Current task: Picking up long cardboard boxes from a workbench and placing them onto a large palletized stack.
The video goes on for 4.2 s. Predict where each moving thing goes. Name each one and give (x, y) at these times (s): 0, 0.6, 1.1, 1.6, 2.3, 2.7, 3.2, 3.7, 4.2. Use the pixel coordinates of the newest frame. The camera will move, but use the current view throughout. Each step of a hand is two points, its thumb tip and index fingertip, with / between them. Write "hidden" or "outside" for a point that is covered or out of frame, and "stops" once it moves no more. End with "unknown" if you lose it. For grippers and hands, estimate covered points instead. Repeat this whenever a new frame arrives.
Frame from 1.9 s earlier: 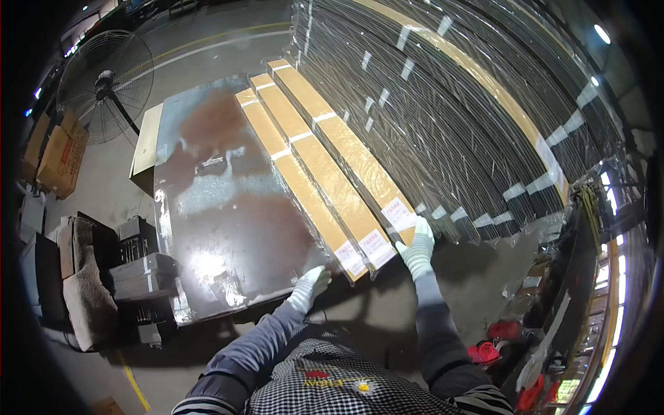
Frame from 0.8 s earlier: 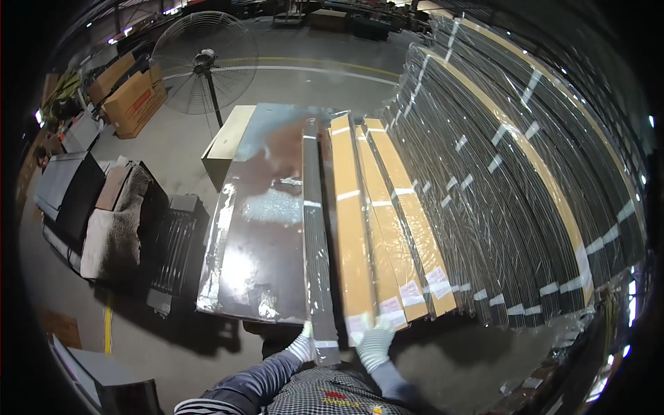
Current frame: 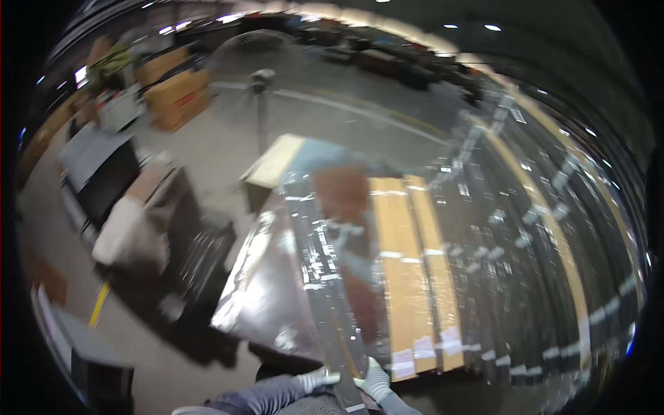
pair of long plastic-wrapped packs: (323, 280) (230, 312) (231, 288) hidden hidden hidden hidden hidden hidden
stack of long plastic-wrapped packs: (508, 249) (508, 249) (508, 249) (508, 249) (530, 282) (525, 290) (465, 275) (372, 296) (309, 281)
left hand: (338, 374)/(341, 374) (254, 335)/(250, 335) (199, 284)/(216, 286) (365, 298)/(371, 299) (569, 299)/(570, 277) (559, 301)/(568, 270) (440, 326)/(452, 292) (294, 309)/(298, 316) (286, 340)/(294, 340)
right hand: (351, 377)/(364, 360) (303, 360)/(306, 331) (253, 287)/(251, 275) (432, 372)/(440, 370) (503, 363)/(501, 354) (499, 369)/(496, 359) (429, 367)/(426, 363) (305, 350)/(322, 334) (318, 356)/(337, 339)

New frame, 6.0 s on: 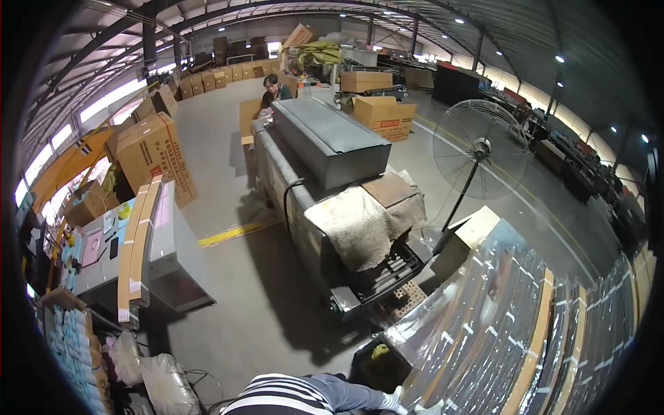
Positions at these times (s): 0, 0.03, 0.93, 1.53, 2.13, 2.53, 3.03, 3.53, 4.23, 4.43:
pair of long plastic-wrapped packs: (441, 330) (439, 331) (386, 301) (383, 282) (397, 277) (380, 266) hidden hidden hidden hidden
left hand: (409, 406)/(403, 390) (407, 409)/(402, 393) (391, 313)/(380, 311) (389, 295)/(380, 299) (375, 292)/(374, 292) (366, 302)/(369, 302) (359, 308)/(359, 307) (372, 282)/(373, 275) (350, 209)/(338, 195) (354, 209)/(341, 196)
right hand: (419, 402)/(441, 398) (419, 405)/(440, 399) (408, 361)/(431, 339) (413, 336)/(429, 317) (443, 347)/(461, 339) (449, 377)/(472, 374) (437, 387)/(472, 380) (439, 386)/(471, 376) unknown

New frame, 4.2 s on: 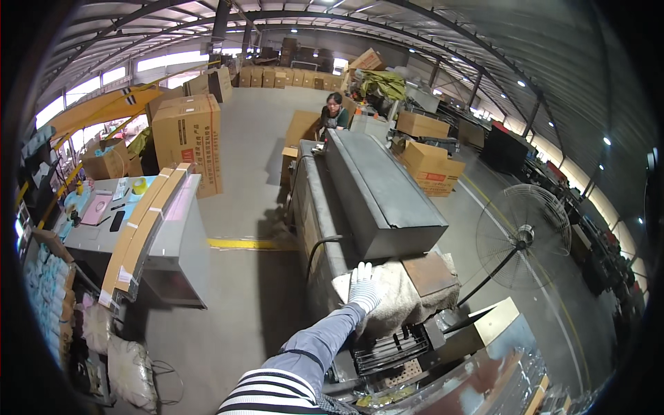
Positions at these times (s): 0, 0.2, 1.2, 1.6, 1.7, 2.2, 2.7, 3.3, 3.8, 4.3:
left hand: (384, 288)/(376, 269) (388, 290)/(378, 271) (384, 293)/(374, 277) (383, 286)/(372, 281) (381, 290)/(371, 278) (370, 297)/(366, 278) (356, 289)/(358, 270) (357, 281)/(357, 271) (358, 285)/(358, 273) (377, 293)/(375, 283)

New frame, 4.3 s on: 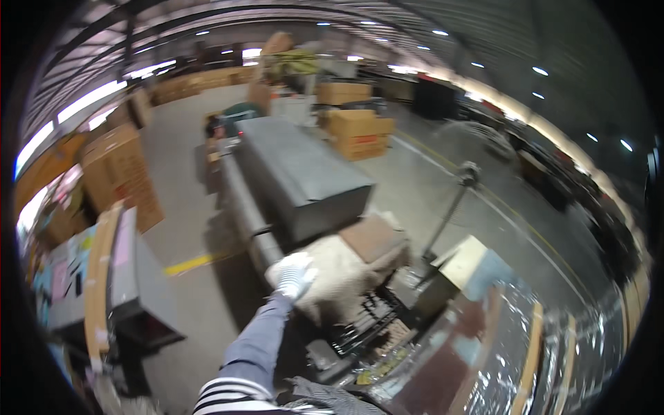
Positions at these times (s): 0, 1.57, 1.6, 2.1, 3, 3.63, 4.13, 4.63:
pair of long plastic-wrapped packs: (501, 353) (501, 353) (501, 353) (501, 353) (501, 353) (495, 363) (484, 384) (466, 395)
left hand: (319, 273)/(314, 263) (303, 271)/(299, 260) (304, 271)/(299, 260) (314, 273)/(309, 263) (312, 272)/(308, 261) (376, 362)/(381, 353) outside outside

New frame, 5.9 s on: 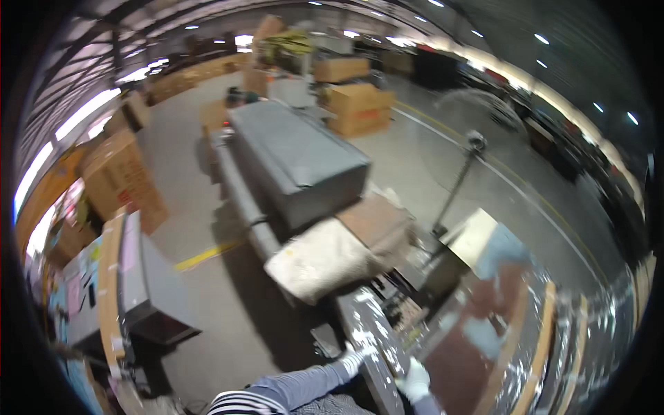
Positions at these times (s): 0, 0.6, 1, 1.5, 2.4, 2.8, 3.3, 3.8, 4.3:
pair of long plastic-wrapped packs: (371, 337) (416, 333) (416, 333) hidden hidden hidden hidden hidden hidden
pair of long plastic-wrapped packs: (519, 348) (515, 366) (504, 371) (496, 384) (397, 370) (384, 350) (400, 340) (405, 335) hidden
pair of long plastic-wrapped packs: hidden hidden hidden hidden hidden hidden hidden (536, 411) (518, 397)
left hand: (372, 348)/(348, 339) (379, 374)/(381, 380) (416, 414)/outside outside outside/(388, 406) (398, 374)/(379, 368) (376, 341)/(381, 345) outside outside
right hand: (395, 379)/(409, 361) outside outside outside outside (416, 406)/(428, 386) (429, 378)/(436, 365) unknown

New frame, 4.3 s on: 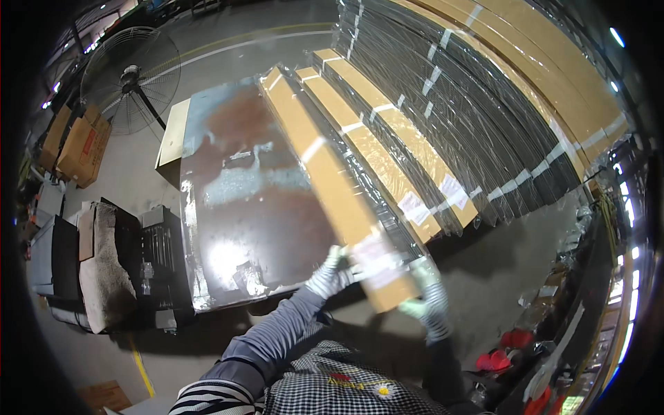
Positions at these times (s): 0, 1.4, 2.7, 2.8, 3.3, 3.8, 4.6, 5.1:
pair of long plastic-wrapped packs: (332, 187) (285, 206) (208, 286) (199, 280) (180, 273) (169, 262) hidden hidden
pair of long plastic-wrapped packs: hidden (282, 160) (282, 160) (282, 160) (282, 160) (282, 160) (289, 203) (278, 208)
left hand: (341, 247)/(356, 246) (315, 293)/(304, 290) (236, 299)/(236, 302) (222, 295)/(221, 302) (170, 283)/(174, 283) (246, 292)/(263, 293) (314, 289)/(317, 289) (335, 313)/(343, 312)
right hand: (404, 302)/(414, 270) (317, 267)/(338, 239) (285, 304)/(279, 277) (270, 299)/(260, 271) (202, 268)/(185, 250) (327, 286)/(323, 285) (420, 266)/(443, 246) (366, 307)/(382, 279)

